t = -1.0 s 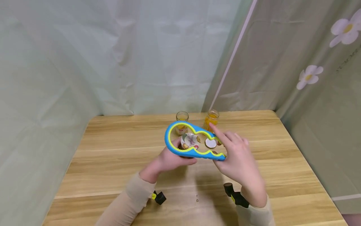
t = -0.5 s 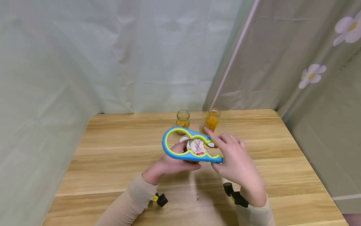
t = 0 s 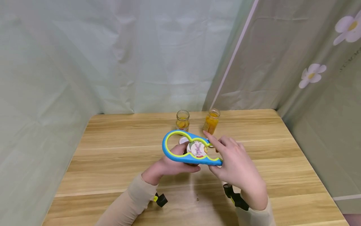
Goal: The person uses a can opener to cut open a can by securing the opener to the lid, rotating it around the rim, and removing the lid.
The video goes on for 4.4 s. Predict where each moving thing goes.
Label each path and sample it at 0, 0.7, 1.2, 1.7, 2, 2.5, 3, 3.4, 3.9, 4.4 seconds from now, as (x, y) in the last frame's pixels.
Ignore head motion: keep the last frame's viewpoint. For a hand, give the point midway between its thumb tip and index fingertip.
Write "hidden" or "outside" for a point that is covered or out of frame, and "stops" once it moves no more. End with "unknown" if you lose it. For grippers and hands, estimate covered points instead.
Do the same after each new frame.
blue and yellow jar opener: (192, 149) (191, 150) (191, 151) (192, 152) (192, 152) (192, 153) (192, 157) (192, 159) (190, 163) (191, 162)
glass jar of reddish-brown jam: (194, 158) (194, 159) (194, 159) (194, 160) (194, 160) (195, 161) (194, 164) (194, 166) (191, 168) (192, 168)
white jar lid with pink print: (197, 149) (196, 151) (197, 151) (197, 152) (197, 152) (197, 153) (197, 157) (198, 159) stops
left hand: (196, 159) (195, 160) (196, 159) (196, 161) (196, 161) (197, 161) (197, 166) (198, 169) (193, 171) (195, 174)
right hand: (201, 149) (200, 150) (199, 150) (200, 150) (200, 151) (201, 151) (203, 154) (204, 155) (200, 158) (200, 156)

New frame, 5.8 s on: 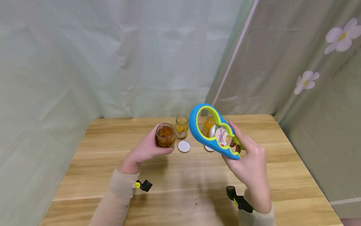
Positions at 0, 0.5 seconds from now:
glass jar of reddish-brown jam: (165, 137) (151, 127)
left hand: (166, 139) (149, 127)

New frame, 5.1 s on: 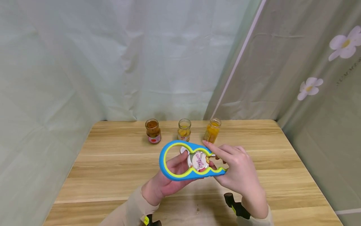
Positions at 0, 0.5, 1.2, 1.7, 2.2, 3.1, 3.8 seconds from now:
blue and yellow jar opener: (192, 161) (191, 162) (191, 164) (190, 165) (191, 163) (193, 160) (204, 145)
white jar lid with pink print: (199, 161) (199, 162) (198, 163) (198, 164) (199, 163) (191, 157) (168, 144)
left hand: (189, 151) (189, 152) (188, 154) (188, 155) (189, 155) (185, 153) (163, 143)
right hand: (200, 157) (199, 158) (199, 159) (198, 160) (200, 158) (204, 153) (216, 146)

